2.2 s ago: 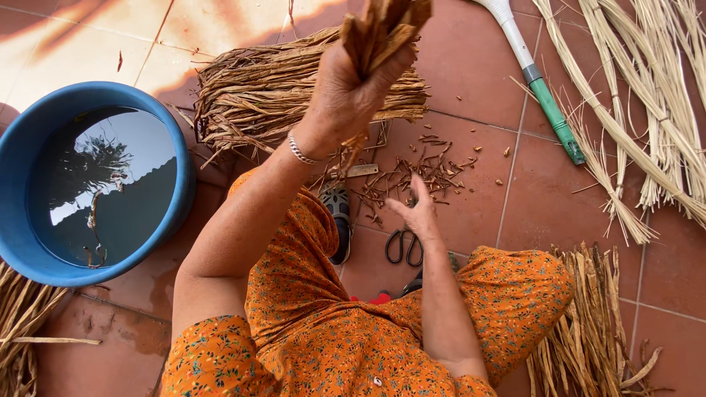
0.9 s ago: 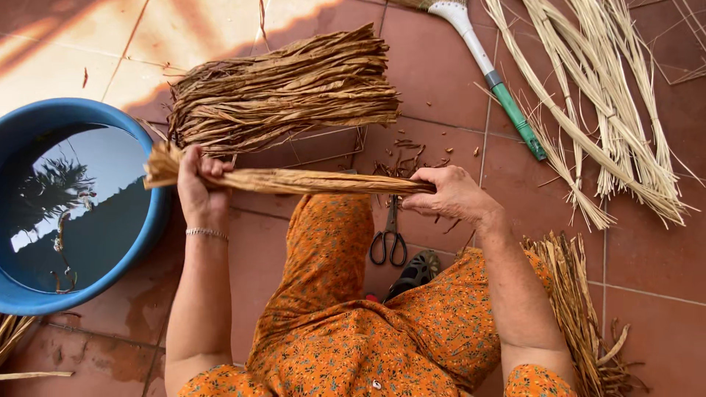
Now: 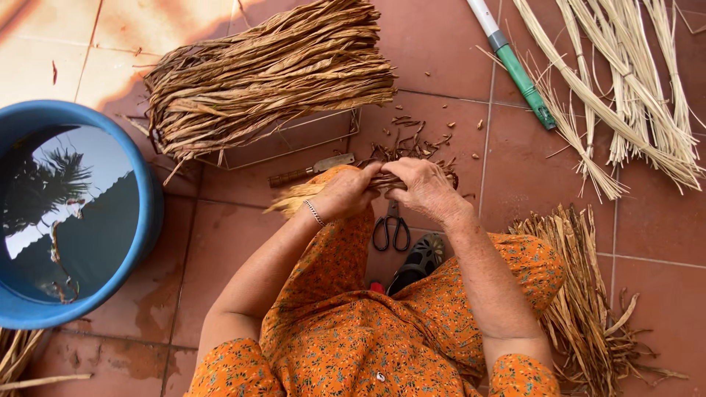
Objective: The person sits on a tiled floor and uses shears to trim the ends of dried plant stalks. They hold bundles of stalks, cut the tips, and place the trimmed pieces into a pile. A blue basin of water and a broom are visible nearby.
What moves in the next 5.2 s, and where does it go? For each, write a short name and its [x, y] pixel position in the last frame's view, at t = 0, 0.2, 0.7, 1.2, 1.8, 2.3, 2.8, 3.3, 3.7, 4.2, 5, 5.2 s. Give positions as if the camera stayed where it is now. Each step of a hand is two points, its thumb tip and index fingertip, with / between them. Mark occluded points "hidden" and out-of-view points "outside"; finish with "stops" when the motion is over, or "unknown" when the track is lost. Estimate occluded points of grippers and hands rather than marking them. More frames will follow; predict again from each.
bundle of dried brown stalks: [359, 185] [350, 173] [342, 150] [337, 149] [341, 162] [349, 178] [352, 177] [352, 179] [341, 171] [340, 163] stops
black-handled metal shears: [393, 215] [393, 215] [393, 212] [393, 202] [416, 204] [399, 207] [391, 207] [396, 204] [404, 209] [377, 222] stops
left hand: [383, 194]/[385, 163] [365, 174]/[370, 168] [353, 145]/[358, 149] [336, 136]/[346, 139] [340, 149]/[349, 140] [352, 166]/[358, 154] [353, 167]/[360, 160] [354, 168]/[357, 160] [345, 159]/[347, 151] [343, 154]/[347, 145] stops
right hand: [384, 194]/[382, 167] [436, 171]/[451, 161] [382, 239]/[395, 226] [388, 209]/[404, 206] [433, 207]/[396, 198] [418, 214]/[379, 204] [397, 215]/[380, 199] [412, 209]/[377, 204] [417, 215]/[385, 208] [395, 227]/[359, 228] stops

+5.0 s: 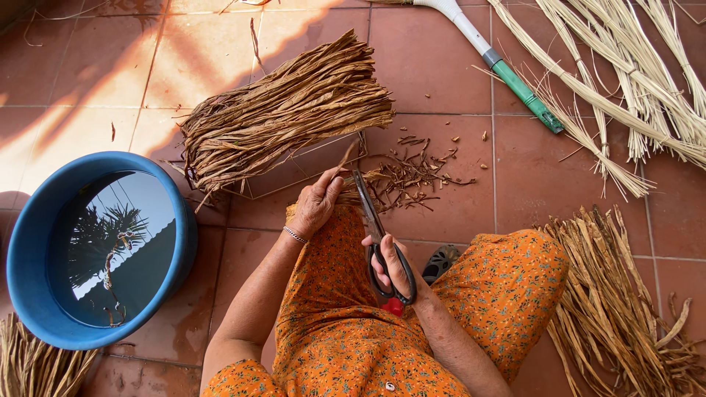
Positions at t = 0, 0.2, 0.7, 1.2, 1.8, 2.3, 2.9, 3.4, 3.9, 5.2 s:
black-handled metal shears: [378, 235] [376, 235] [377, 227] [399, 224] [375, 228] [378, 228] [378, 225] [378, 226] [386, 225] [385, 219]
left hand: [341, 181]/[342, 169] [339, 180]/[339, 170] [348, 186]/[347, 180] [326, 178]/[330, 175] [326, 179]/[330, 177] [334, 181]/[336, 180] [335, 184]/[340, 184] [335, 183]/[339, 182] stops
right hand: [390, 236]/[366, 243] [387, 237]/[364, 245] [388, 231]/[367, 237] [408, 228]/[383, 228] [388, 226]/[363, 236] [388, 227]/[365, 242] [396, 222]/[364, 236] [401, 220]/[362, 233] [401, 222]/[370, 236] [391, 224]/[372, 225]

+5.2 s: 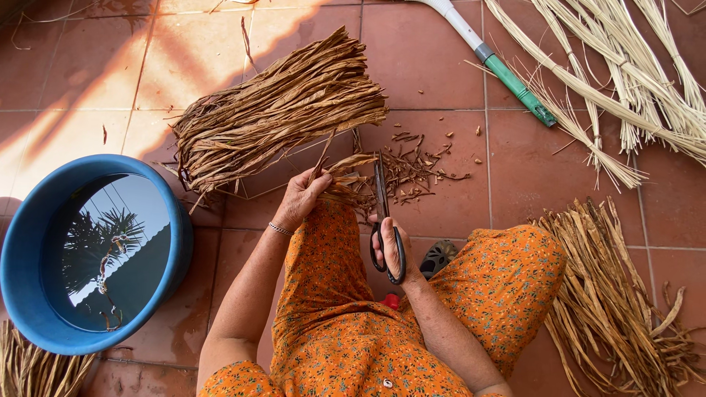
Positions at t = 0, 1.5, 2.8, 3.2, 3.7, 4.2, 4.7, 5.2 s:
bundle of dried brown stalks: [329, 182] [306, 175] [305, 127] [324, 117] [330, 135] [309, 141] [303, 148] [300, 144]
black-handled metal shears: [384, 215] [378, 239] [423, 218] [407, 215] [396, 217] [411, 222] [387, 228] [382, 232]
left hand: [329, 178]/[332, 179] [300, 160]/[305, 164] [336, 122]/[341, 115] [342, 103]/[337, 115] [353, 125]/[349, 132] [320, 135]/[313, 139] [314, 144]/[318, 143] [309, 140]/[305, 143]
right hand: [390, 220]/[371, 221] [394, 236]/[363, 243] [436, 221]/[404, 216] [422, 217]/[390, 215] [414, 217]/[381, 217] [424, 223]/[391, 225] [410, 223]/[368, 232] [403, 229]/[365, 237]

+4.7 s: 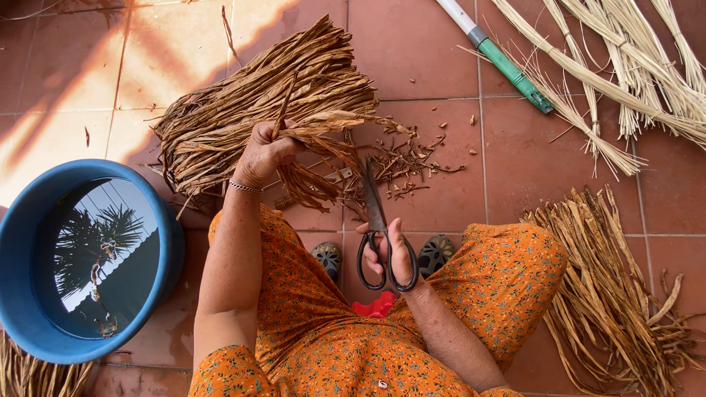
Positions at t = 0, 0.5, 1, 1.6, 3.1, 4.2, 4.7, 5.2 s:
bundle of dried brown stalks: [287, 149] [284, 145] [298, 152] [295, 152] [299, 157] [286, 153] stops
black-handled metal shears: [378, 226] [374, 230] [372, 224] [374, 221] [385, 206] [375, 208] [380, 204] [374, 218]
left hand: [298, 144]/[302, 143] [293, 140]/[289, 143] [313, 146]/[311, 148] [316, 147]/[318, 147] [314, 155]/[313, 157] [301, 147]/[299, 147] [301, 151]/[294, 150] [299, 144]/[295, 143]
right hand: [402, 220]/[359, 231] [395, 227]/[357, 236] [393, 219]/[354, 228] [395, 218]/[355, 227] [409, 199]/[369, 213] [401, 197]/[357, 214] [404, 193]/[364, 210] [392, 206]/[359, 224]

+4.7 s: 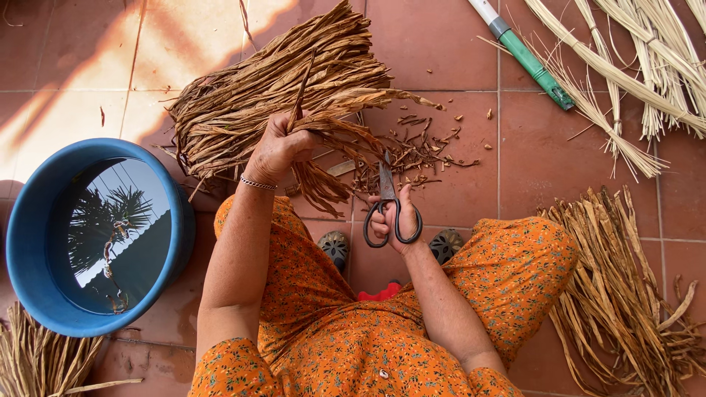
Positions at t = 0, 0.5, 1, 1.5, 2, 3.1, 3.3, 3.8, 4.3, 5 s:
bundle of dried brown stalks: [298, 141] [294, 139] [294, 139] [286, 138] [282, 136] [256, 130] [244, 125] [272, 139] [294, 127] [431, 135]
black-handled metal shears: [388, 196] [382, 211] [379, 201] [395, 194] [407, 190] [411, 185] [413, 184] [406, 203] [397, 210] [381, 220]
left hand: [313, 138]/[307, 136] [312, 131]/[309, 130] [312, 130]/[302, 132] [304, 128]/[296, 131] [300, 124]/[291, 128] [261, 113]/[253, 119] [245, 99]/[239, 112] [290, 111]/[278, 90] [309, 104]/[305, 87] [431, 173]/[416, 104]
right hand: [413, 187]/[372, 201] [401, 198]/[366, 216] [396, 190]/[363, 208] [415, 187]/[379, 196] [423, 187]/[391, 194] [419, 188]/[397, 189] [423, 184]/[397, 191] [393, 214]/[412, 206] [379, 198]/[387, 192] [410, 155]/[415, 146]

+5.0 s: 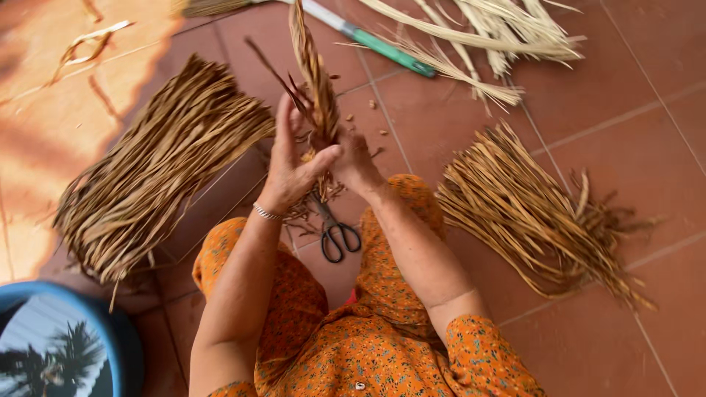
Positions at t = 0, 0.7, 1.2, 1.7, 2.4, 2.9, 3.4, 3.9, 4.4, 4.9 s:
bundle of dried brown stalks: [322, 116] [536, 226] [539, 238] hidden hidden hidden hidden hidden hidden hidden
bundle of dried brown stalks: hidden hidden hidden hidden hidden hidden [159, 127] [149, 136] outside [55, 68]
left hand: [332, 146]/[294, 92] [307, 142]/[294, 125] [298, 155]/[285, 136] [246, 159]/[234, 150] [200, 155]/[171, 138] [184, 130]/[157, 109] [170, 125]/[165, 117] [167, 136]/[158, 131] outside [86, 58]/[73, 64]
right hand: [315, 141]/[317, 133] [549, 223]/[543, 225] [561, 228]/[539, 240] [537, 136]/[545, 134] [327, 171]/[329, 162] [327, 171]/[330, 161] [322, 169]/[326, 160] [315, 179]/[318, 170] [324, 177]/[327, 167] [247, 200]/[241, 189]

